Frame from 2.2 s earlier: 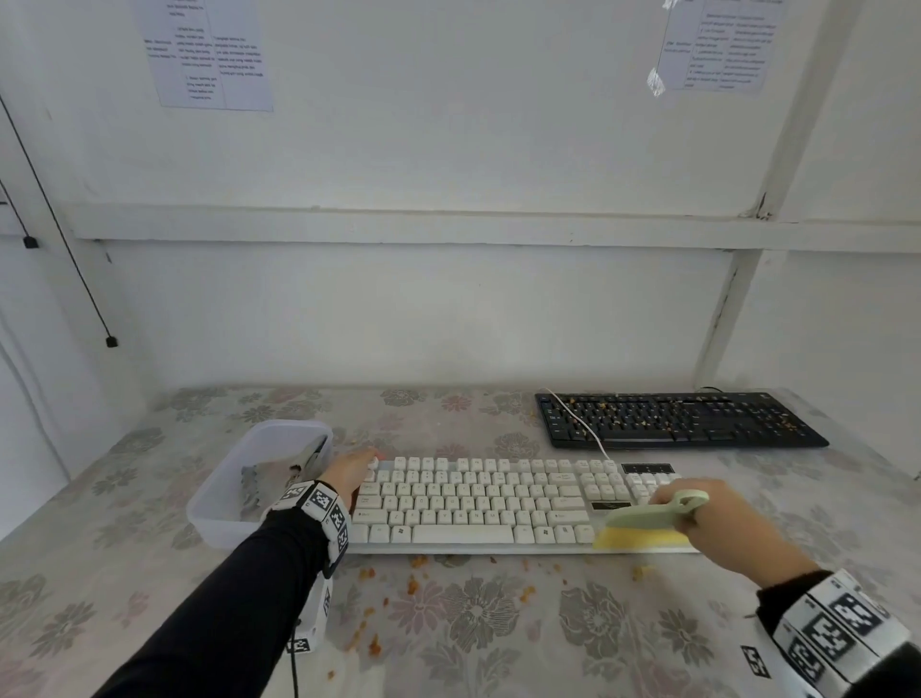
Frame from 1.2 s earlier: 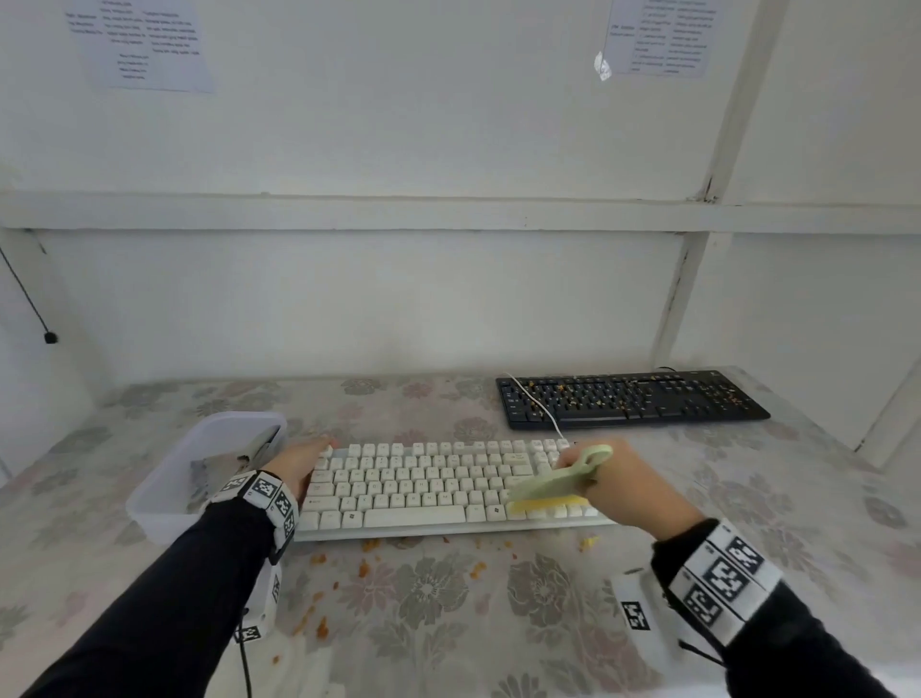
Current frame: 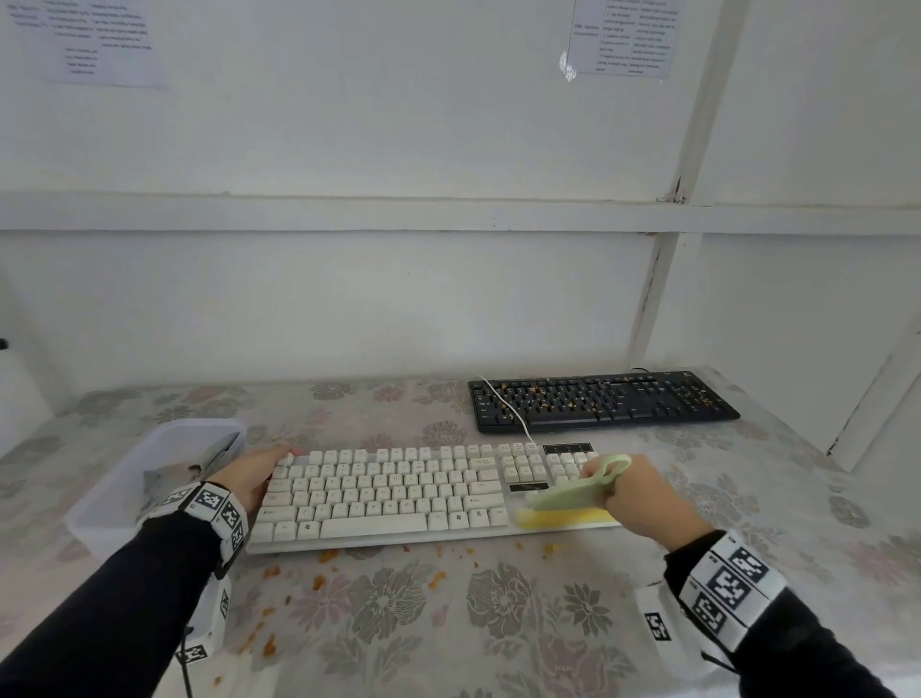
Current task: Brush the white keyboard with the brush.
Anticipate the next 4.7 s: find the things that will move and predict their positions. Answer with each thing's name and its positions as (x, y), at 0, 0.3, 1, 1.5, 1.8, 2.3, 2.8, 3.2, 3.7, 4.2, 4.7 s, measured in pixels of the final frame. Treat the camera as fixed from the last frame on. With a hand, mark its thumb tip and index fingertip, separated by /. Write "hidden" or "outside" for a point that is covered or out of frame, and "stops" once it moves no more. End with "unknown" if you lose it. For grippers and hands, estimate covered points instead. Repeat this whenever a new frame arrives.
green hand brush with yellow bristles: (568, 499) (661, 475) (600, 478) (459, 430) (421, 477) (310, 450) (258, 455) (232, 519) (234, 506) (272, 448) (267, 504)
left hand: (290, 452)/(297, 460) (289, 452)/(296, 460) (287, 449)/(296, 459) (285, 434)/(297, 440) (278, 434)/(294, 436) (287, 437)/(297, 443) (278, 445)/(282, 445) (270, 451)/(281, 444) (268, 457)/(280, 442) (270, 450)/(284, 440) (273, 435)/(286, 435)
right hand: (608, 487)/(579, 497) (703, 471)/(690, 484) (605, 448)/(613, 458) (463, 424)/(468, 433) (436, 472)/(439, 486) (315, 447)/(313, 430) (270, 446)/(257, 456) (250, 482)/(233, 500) (251, 482)/(238, 497) (269, 437)/(273, 448) (283, 464)/(278, 487)

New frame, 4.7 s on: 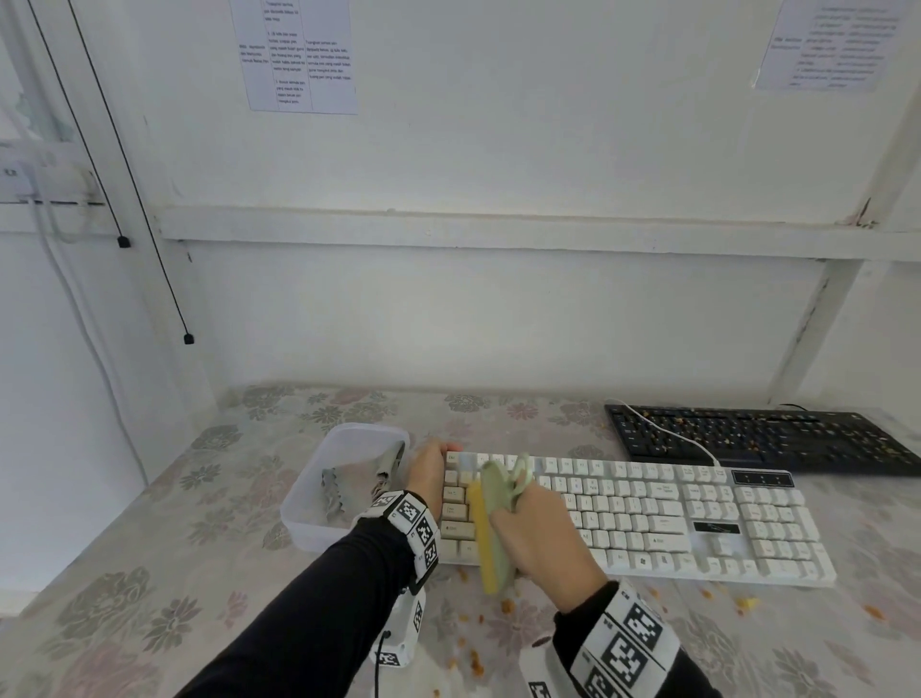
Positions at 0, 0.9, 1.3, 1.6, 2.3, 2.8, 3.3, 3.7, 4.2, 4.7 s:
green hand brush with yellow bristles: (492, 528) (537, 452) (552, 543) (570, 454) (612, 459) (637, 539) (651, 533) (550, 450) (494, 459) (647, 462)
right hand: (497, 489)/(508, 514) (543, 459)/(539, 453) (562, 522)/(568, 535) (574, 461)/(569, 454) (619, 460)/(615, 452) (647, 514)/(653, 528) (665, 524)/(671, 537) (568, 447)/(550, 446) (527, 443)/(510, 441) (685, 450)/(687, 446)

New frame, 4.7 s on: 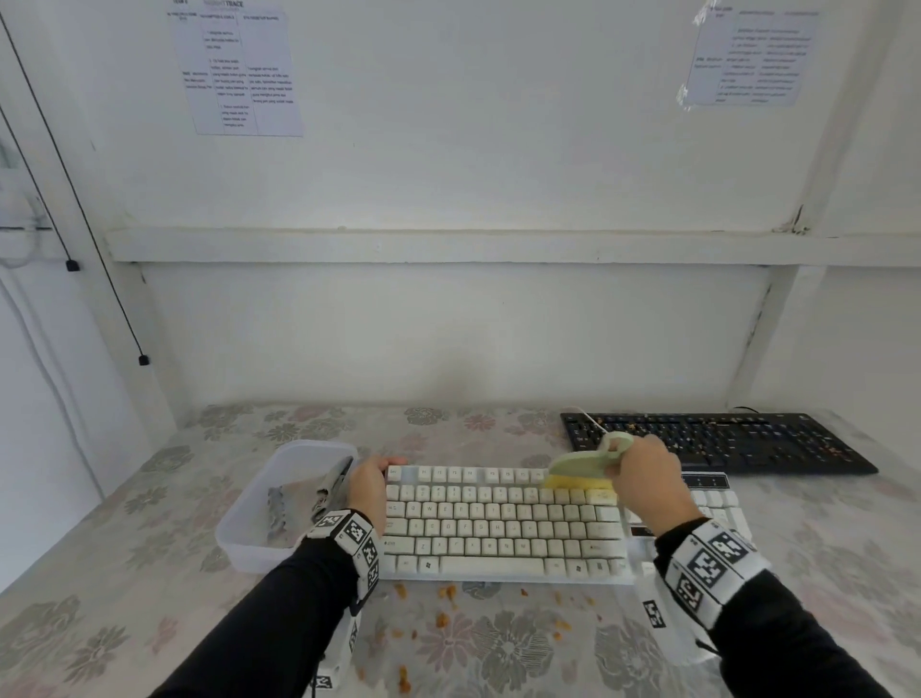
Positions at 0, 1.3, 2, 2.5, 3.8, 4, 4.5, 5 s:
green hand brush with yellow bristles: (583, 469) (487, 419) (479, 439) (617, 441) (433, 461) (403, 474) (442, 486) (505, 488)
left hand: (389, 467)/(404, 468) (384, 468)/(403, 466) (385, 467)/(400, 470) (385, 463)/(404, 467) (380, 460)/(399, 468) (374, 452)/(389, 458) (389, 466)/(396, 469) (385, 464)/(396, 467)
right hand: (617, 456)/(621, 452) (508, 417)/(497, 394) (497, 427)/(496, 403) (635, 441)/(637, 420) (457, 457)/(445, 450) (432, 470)/(419, 465) (478, 473)/(464, 468) (542, 480)/(531, 485)

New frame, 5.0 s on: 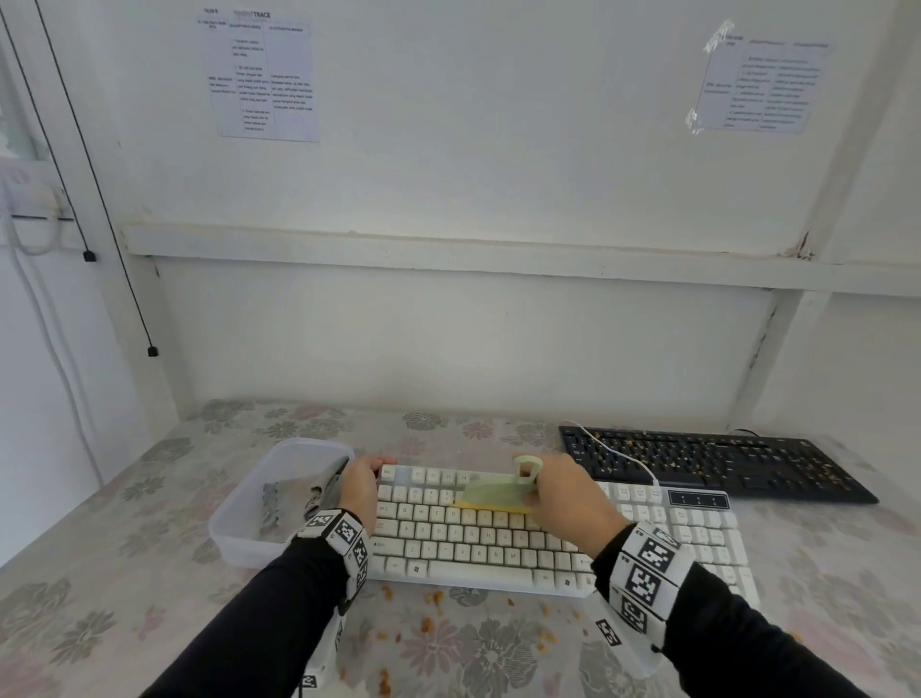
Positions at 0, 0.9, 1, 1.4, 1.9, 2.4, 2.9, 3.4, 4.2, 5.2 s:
green hand brush with yellow bristles: (497, 495) (655, 501) (677, 503) (749, 498) (512, 479) (405, 495) (485, 510) (638, 522) (770, 519) (416, 518)
right hand: (534, 489)/(522, 493) (692, 502)/(685, 493) (713, 503)/(704, 500) (800, 500)/(801, 503) (542, 477)/(534, 479) (438, 488)/(419, 474) (521, 503)/(501, 508) (674, 515)/(656, 504) (828, 526)/(813, 529) (454, 514)/(428, 499)

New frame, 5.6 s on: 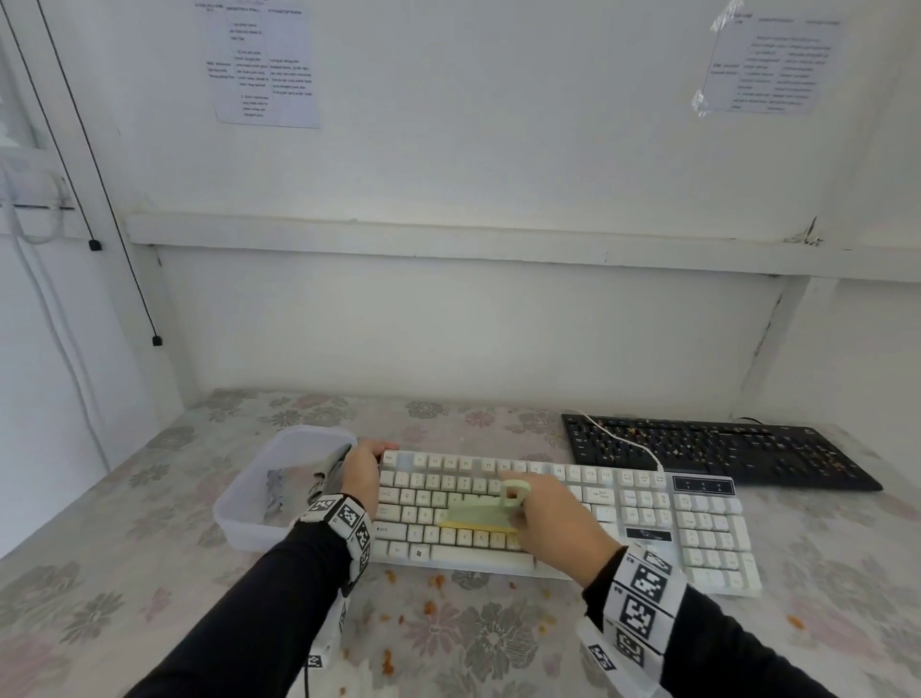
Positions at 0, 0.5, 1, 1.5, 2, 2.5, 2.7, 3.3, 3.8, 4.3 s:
green hand brush with yellow bristles: (481, 517) (580, 522) (655, 527) (724, 527) (736, 501) (459, 500) (411, 519) (429, 534) (484, 542) (553, 542)
right hand: (517, 507)/(500, 513) (616, 517)/(605, 519) (688, 522)/(668, 520) (757, 528)/(743, 497) (787, 508)/(776, 505) (487, 498)/(471, 482) (442, 514)/(428, 509) (471, 524)/(452, 521) (525, 531)/(499, 524) (596, 532)/(567, 530)

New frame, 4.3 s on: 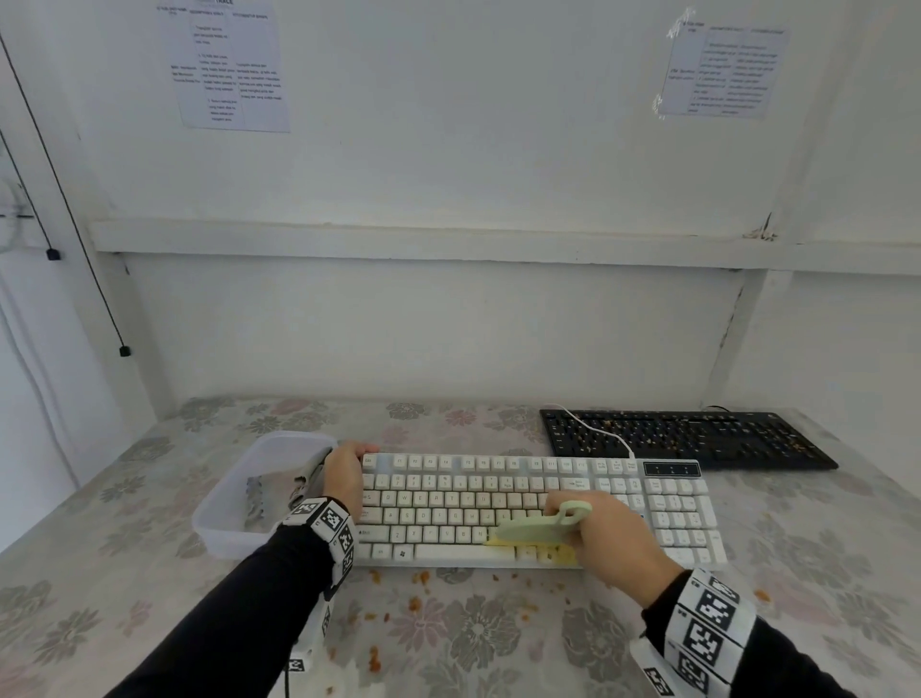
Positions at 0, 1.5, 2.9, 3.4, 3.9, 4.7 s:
green hand brush with yellow bristles: (532, 533) (740, 520) (408, 547) (503, 547) (616, 548) (622, 548)
right hand: (573, 521)/(546, 520) (796, 502)/(774, 509) (447, 549)/(427, 535) (534, 533)/(522, 537) (664, 534)/(649, 540) (668, 543)/(654, 554)

